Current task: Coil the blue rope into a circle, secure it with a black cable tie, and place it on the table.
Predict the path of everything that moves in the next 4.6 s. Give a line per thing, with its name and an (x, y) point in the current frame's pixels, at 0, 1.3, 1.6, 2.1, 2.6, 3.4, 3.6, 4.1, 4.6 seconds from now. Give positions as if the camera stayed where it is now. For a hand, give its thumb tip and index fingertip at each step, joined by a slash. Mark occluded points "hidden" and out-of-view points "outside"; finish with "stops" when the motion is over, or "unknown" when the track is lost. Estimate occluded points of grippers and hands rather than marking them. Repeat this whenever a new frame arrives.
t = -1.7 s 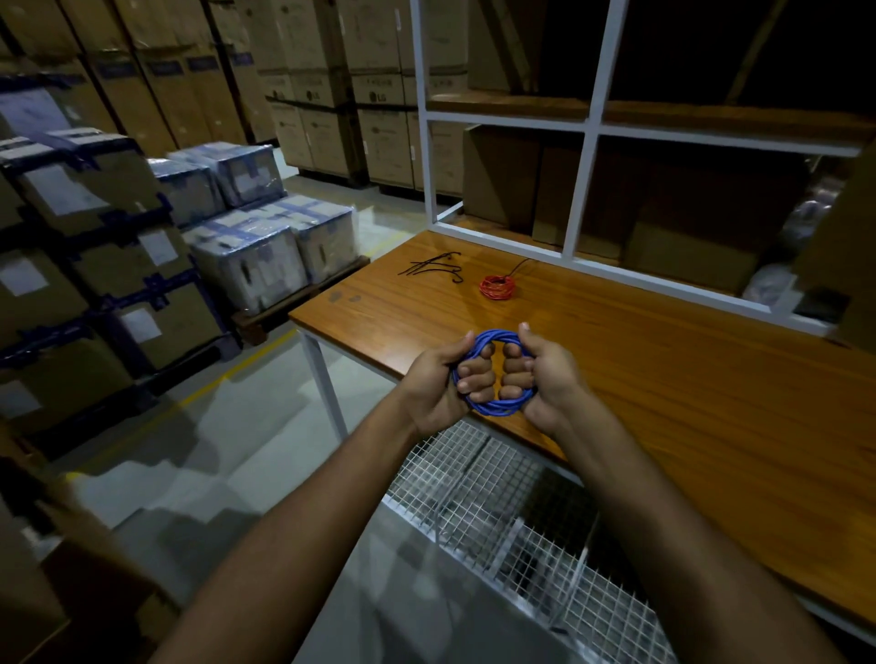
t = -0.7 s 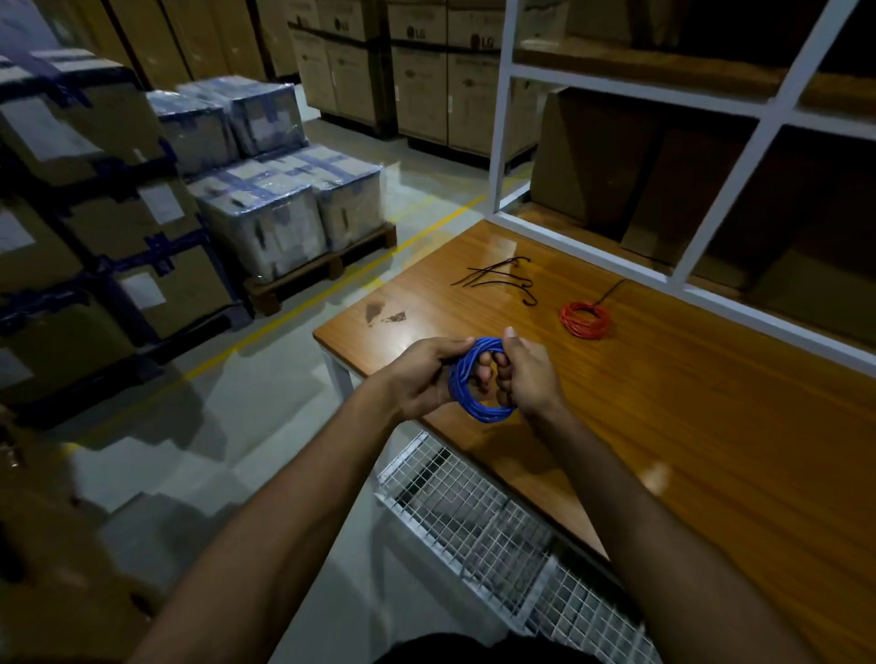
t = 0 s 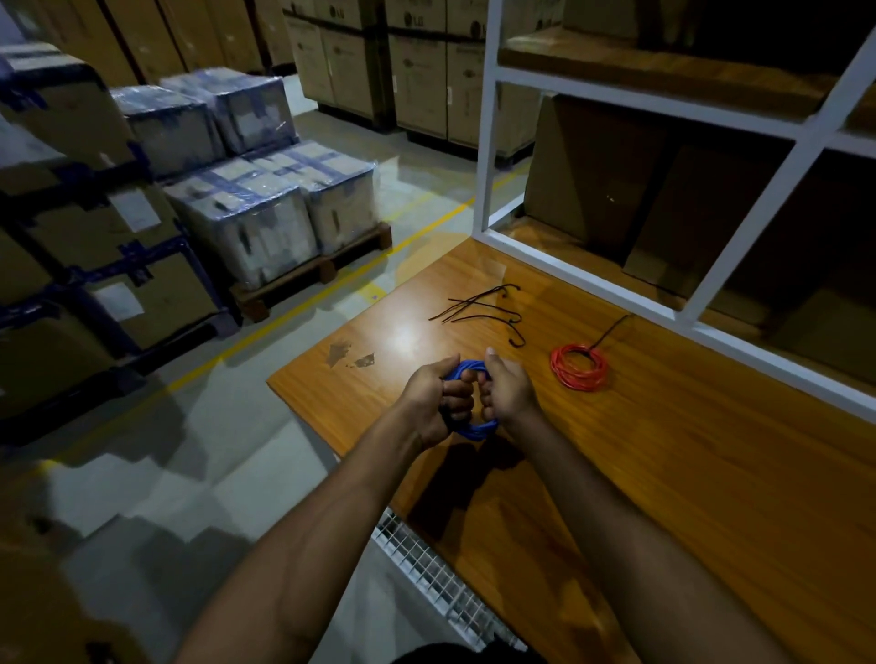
blue rope coil: (469, 400) (379, 396) (379, 398) (372, 405) (382, 419) (374, 423) (374, 420) (395, 430) (395, 434)
black cable tie: (494, 318) (463, 375) (438, 338) (407, 343) (376, 352) (358, 385) (362, 399) (404, 412) (395, 407)
left hand: (457, 358)/(465, 380) (342, 360)/(359, 379) (339, 358)/(359, 379) (334, 363)/(347, 382) (364, 367)/(377, 379) (358, 377)/(377, 384) (348, 375)/(374, 373) (370, 385)/(393, 381) (368, 388)/(392, 383)
right hand: (489, 348)/(475, 380) (493, 377)/(488, 380) (455, 334)/(453, 337) (424, 328)/(420, 334) (382, 319)/(373, 332) (363, 430)/(355, 428) (374, 456)/(359, 447) (409, 383)/(401, 368) (402, 371)/(401, 369)

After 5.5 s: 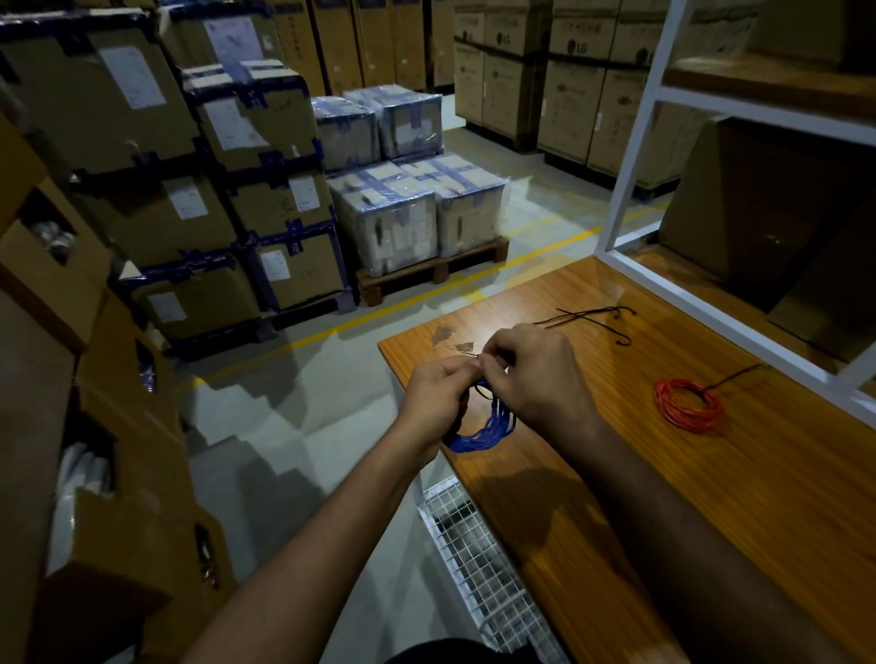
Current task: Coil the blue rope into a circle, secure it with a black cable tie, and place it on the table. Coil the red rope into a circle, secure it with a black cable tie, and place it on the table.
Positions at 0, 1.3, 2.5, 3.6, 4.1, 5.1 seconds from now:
blue rope coil: (479, 413) (480, 409) (629, 420) (627, 454) stops
black cable tie: (480, 376) (482, 313) (660, 374) (655, 424) stops
left hand: (474, 361)/(494, 375) (461, 362)/(478, 371) (610, 407)/(623, 408) (614, 477)/(613, 462) outside outside
right hand: (483, 353)/(485, 355) (478, 316)/(480, 338) (658, 421)/(658, 405) (713, 529)/(719, 497) outside unknown

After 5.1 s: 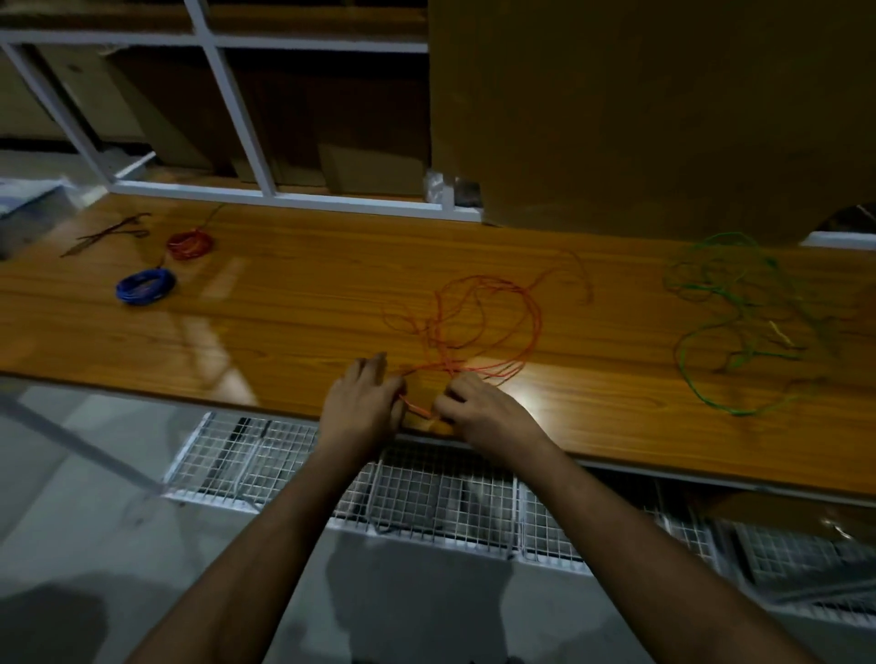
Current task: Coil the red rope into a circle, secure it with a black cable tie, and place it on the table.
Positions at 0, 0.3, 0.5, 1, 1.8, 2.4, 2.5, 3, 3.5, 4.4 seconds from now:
long red rope: (476, 333) (406, 327) (359, 327) (329, 325) (311, 338) (295, 343) (291, 344) (245, 356) (261, 374) (249, 252)
left hand: (400, 404)/(397, 390) (311, 392)/(310, 370) (287, 390)/(290, 367) (284, 390)/(296, 347) (316, 296)/(319, 312) (290, 272)/(288, 300) (284, 276)/(276, 307) (256, 217)/(272, 234) (255, 268)/(276, 271) (235, 261)/(252, 284)
right hand: (455, 416)/(446, 412) (423, 414)/(402, 395) (370, 413)/(352, 387) (340, 356)/(341, 349) (392, 309)/(395, 264) (347, 239)/(338, 247) (355, 223)/(347, 236) (303, 241)/(292, 192) (371, 198)/(365, 192) (330, 245)/(319, 259)

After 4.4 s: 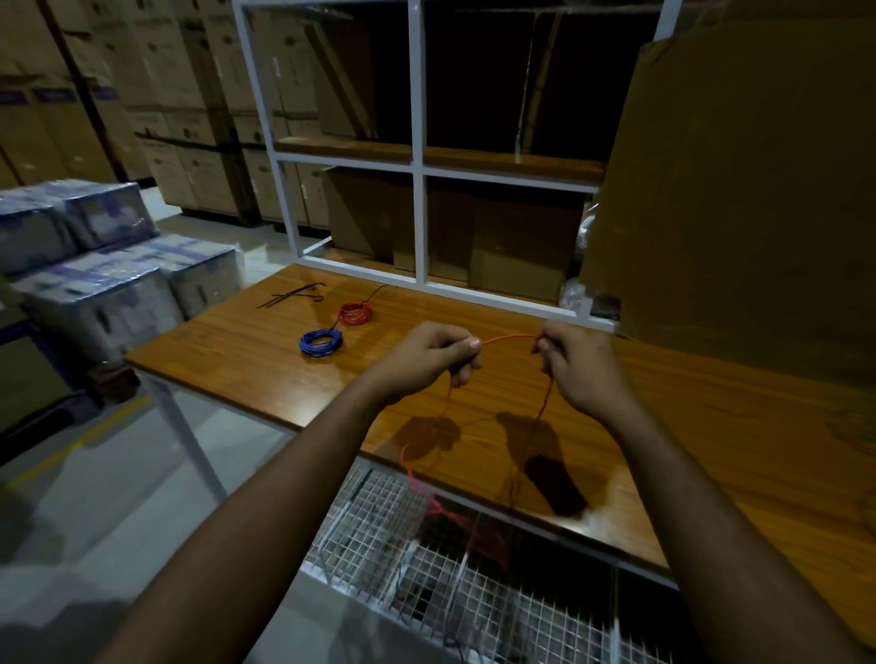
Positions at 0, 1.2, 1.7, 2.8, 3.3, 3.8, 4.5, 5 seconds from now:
long red rope: (504, 338) (478, 341) (508, 336) (493, 364) (516, 356) (524, 343) (509, 310) (479, 309)
left hand: (472, 341)/(480, 362) (435, 315)/(436, 280) (466, 327)/(477, 334) (487, 335)/(503, 334) (499, 348)/(515, 357) (485, 340)/(506, 354) (462, 313)/(483, 316) (450, 286)/(468, 288)
right hand: (540, 340)/(531, 350) (505, 370)/(495, 356) (547, 352)/(542, 341) (519, 336)/(523, 327) (517, 338)/(516, 335) (540, 332)/(549, 322) (540, 330)/(533, 344) (486, 407)/(486, 414)

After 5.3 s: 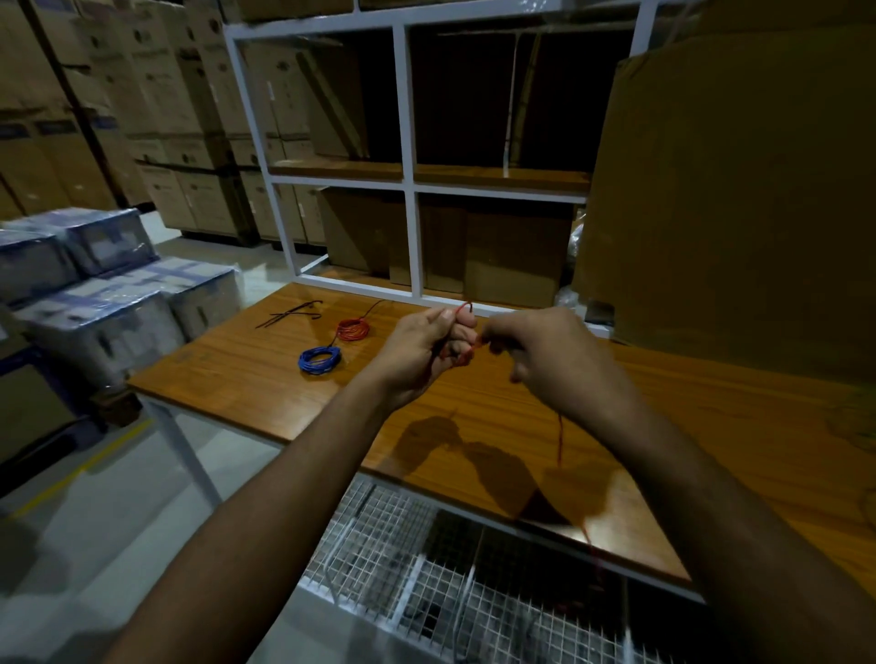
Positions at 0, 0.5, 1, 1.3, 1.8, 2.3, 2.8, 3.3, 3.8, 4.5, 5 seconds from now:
long red rope: (465, 331) (475, 340) (461, 321) (473, 321) (470, 321) (491, 353) (472, 328) (475, 316) (454, 308) (478, 330) (495, 353)
left hand: (448, 313)/(473, 322) (461, 318)/(473, 336) (430, 294)/(441, 304) (447, 294)/(458, 307) (448, 293)/(470, 308) (472, 319)/(487, 336) (442, 300)/(450, 313) (439, 293)/(452, 308) (414, 291)/(427, 304) (450, 301)/(468, 313) (466, 320)/(477, 334)
right hand: (502, 345)/(474, 327) (502, 310)/(504, 329) (526, 382)/(520, 378) (486, 411)/(476, 415) (480, 353)/(471, 333) (502, 302)/(500, 307) (519, 407)/(510, 402) (486, 393)/(484, 397) (548, 342)/(549, 342) (488, 357)/(481, 340) (518, 321)/(504, 312)

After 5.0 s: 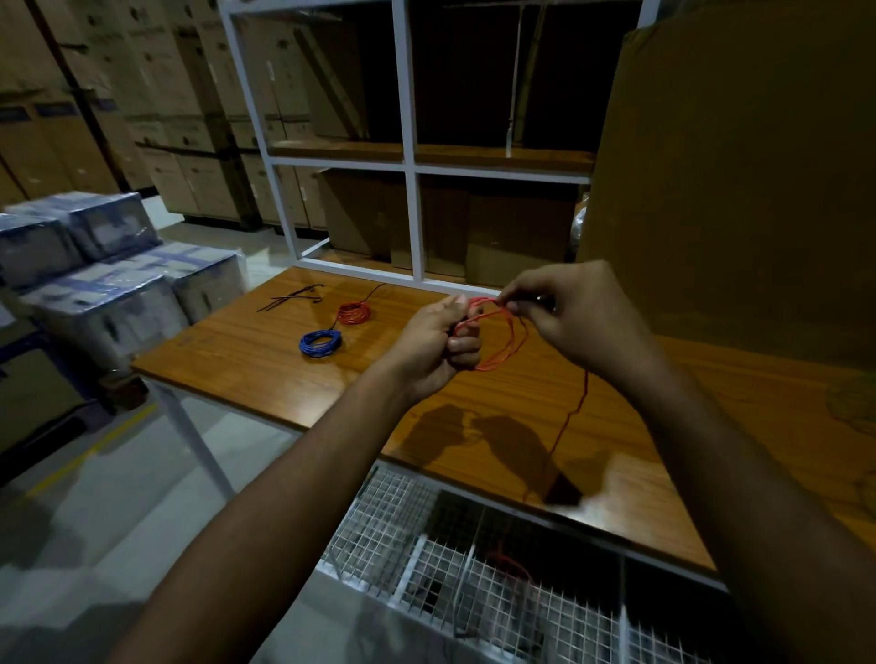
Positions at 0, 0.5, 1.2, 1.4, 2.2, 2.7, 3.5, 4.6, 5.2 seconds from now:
long red rope: (491, 334) (477, 330) (476, 312) (478, 320) (497, 347) (462, 309) (490, 339) (470, 347) (448, 320)
left hand: (463, 301)/(474, 315) (443, 294)/(447, 312) (443, 278)/(459, 299) (455, 284)/(471, 304) (470, 305)/(481, 329) (425, 280)/(439, 294) (463, 305)/(483, 318) (450, 310)/(457, 331) (413, 293)/(426, 305)
right hand: (514, 301)/(501, 292) (521, 330)/(527, 354) (494, 395)/(464, 375) (486, 337)/(495, 324) (511, 287)/(540, 317) (524, 396)/(517, 399) (493, 318)/(504, 323) (520, 301)/(512, 334) (520, 377)/(515, 371)

